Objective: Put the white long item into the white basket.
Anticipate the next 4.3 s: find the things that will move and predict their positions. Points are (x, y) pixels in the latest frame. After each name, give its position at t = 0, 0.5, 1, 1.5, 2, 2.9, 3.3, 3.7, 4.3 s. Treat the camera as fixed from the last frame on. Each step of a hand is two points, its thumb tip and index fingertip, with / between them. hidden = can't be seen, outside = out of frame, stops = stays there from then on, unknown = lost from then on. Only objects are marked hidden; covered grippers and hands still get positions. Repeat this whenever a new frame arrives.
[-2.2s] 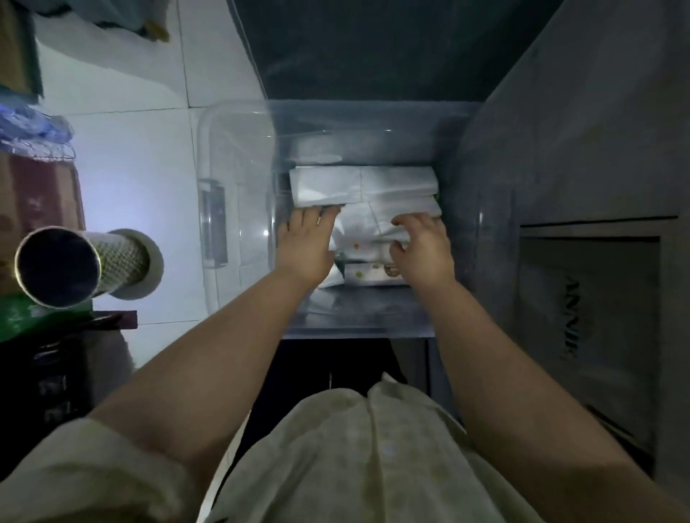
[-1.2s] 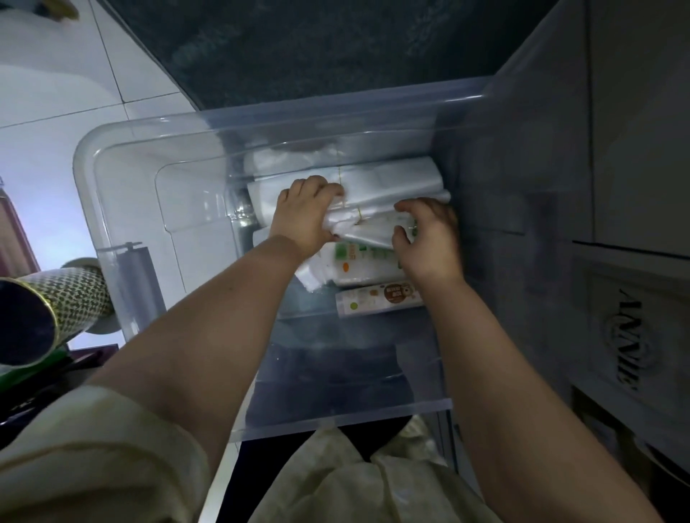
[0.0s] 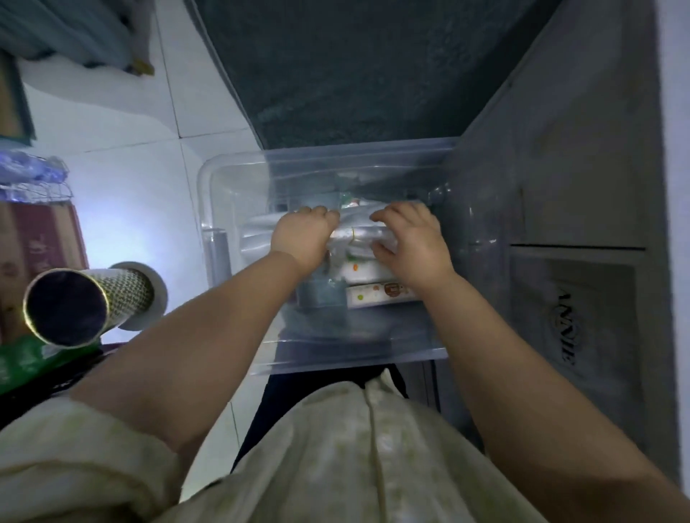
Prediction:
long white bundle of plastic bags: (343, 228) (358, 249) outside hidden outside outside outside outside outside
left hand: (316, 242)/(327, 220) (304, 244)/(340, 219) outside outside outside outside outside outside outside
right hand: (375, 245)/(375, 220) (409, 320)/(429, 271) outside unknown

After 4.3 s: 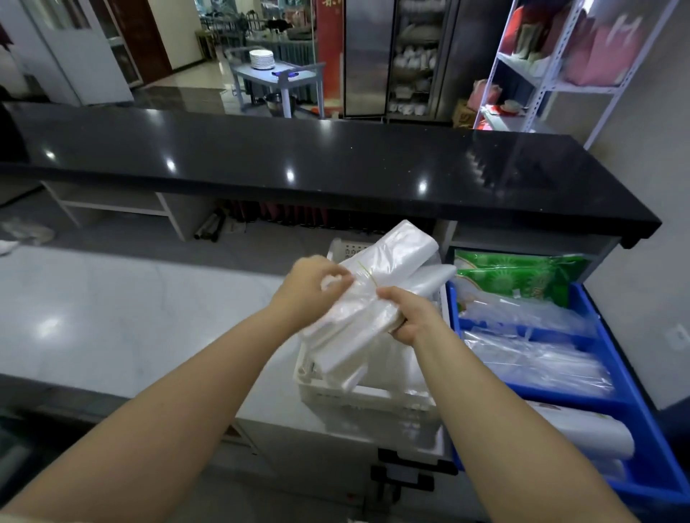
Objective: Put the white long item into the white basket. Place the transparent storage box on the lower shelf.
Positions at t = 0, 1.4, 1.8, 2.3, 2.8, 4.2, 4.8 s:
long white bundle of plastic bags: (372, 293) (349, 317) (344, 316) (334, 312) stops
left hand: (354, 280)/(352, 274) (310, 298)/(317, 281) (292, 301)/(299, 284) (97, 408)/(95, 383) outside outside outside
right hand: (371, 296)/(372, 298) (359, 301)/(366, 293) (347, 310)/(347, 289) (161, 379)/(146, 365) outside outside outside

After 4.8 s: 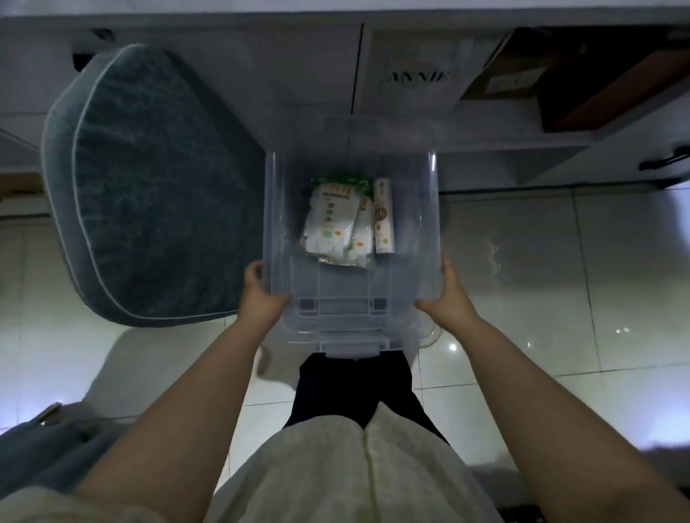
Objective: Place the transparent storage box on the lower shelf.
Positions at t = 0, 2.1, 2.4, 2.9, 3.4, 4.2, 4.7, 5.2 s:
transparent storage box: (351, 239) outside outside outside outside outside outside outside
left hand: (292, 293)/(263, 264) outside outside outside outside outside outside outside

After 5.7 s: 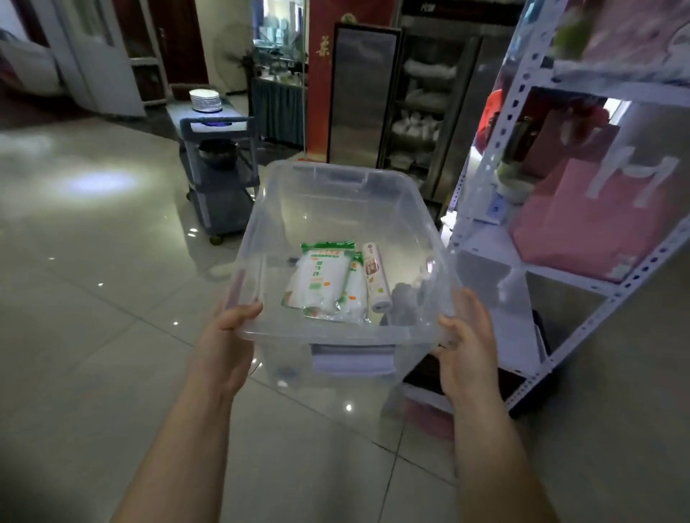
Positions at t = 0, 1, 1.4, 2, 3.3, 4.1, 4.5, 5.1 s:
transparent storage box: (343, 275) (314, 189) (344, 176) (376, 187) (421, 244) (427, 249) stops
transparent box lid: hidden hidden hidden (426, 263) (426, 263) (426, 263) (426, 263) (429, 278)
left hand: (261, 313)/(255, 270) (276, 186)/(276, 175) (310, 169)/(313, 165) (343, 170)/(357, 167) (408, 216)/(419, 220) (419, 224)/(427, 228) (419, 230)/(425, 233) (421, 280)/(433, 282)
right hand: (440, 323)/(456, 289) (347, 210)/(357, 203) (369, 187)/(377, 183) (372, 194)/(385, 195) (402, 241)/(408, 244) (406, 242)/(409, 252) (398, 250)/(402, 254) (403, 287)/(405, 286)

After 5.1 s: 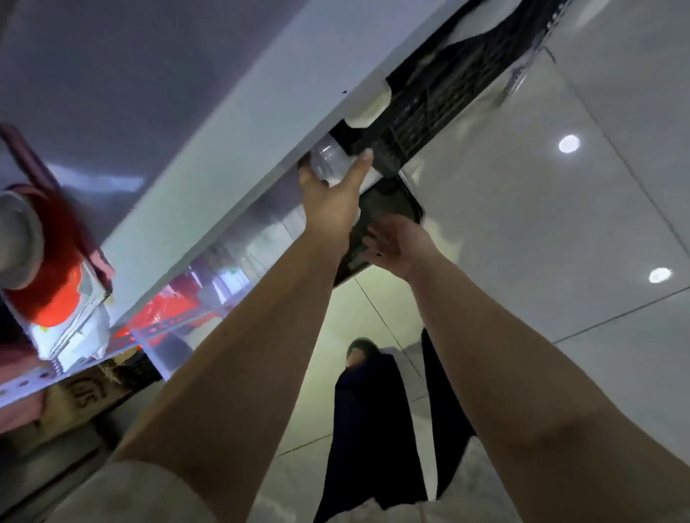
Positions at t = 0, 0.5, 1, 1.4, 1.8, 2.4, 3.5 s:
transparent box lid: (302, 189) (293, 202) (282, 221) (290, 248) (280, 272) (205, 314) (203, 310)
left hand: (367, 148)/(310, 154) (292, 257)/(275, 207) (281, 289)/(270, 231) (255, 329)/(241, 283) (239, 383)/(220, 342) (170, 396)/(153, 378) (153, 378)/(153, 365)
right hand: (380, 222)/(371, 223) (359, 220)/(354, 224) (342, 232)/(340, 233) (376, 272)/(371, 252) (387, 316)/(385, 283) (255, 313)/(262, 279) (254, 326)/(273, 298)

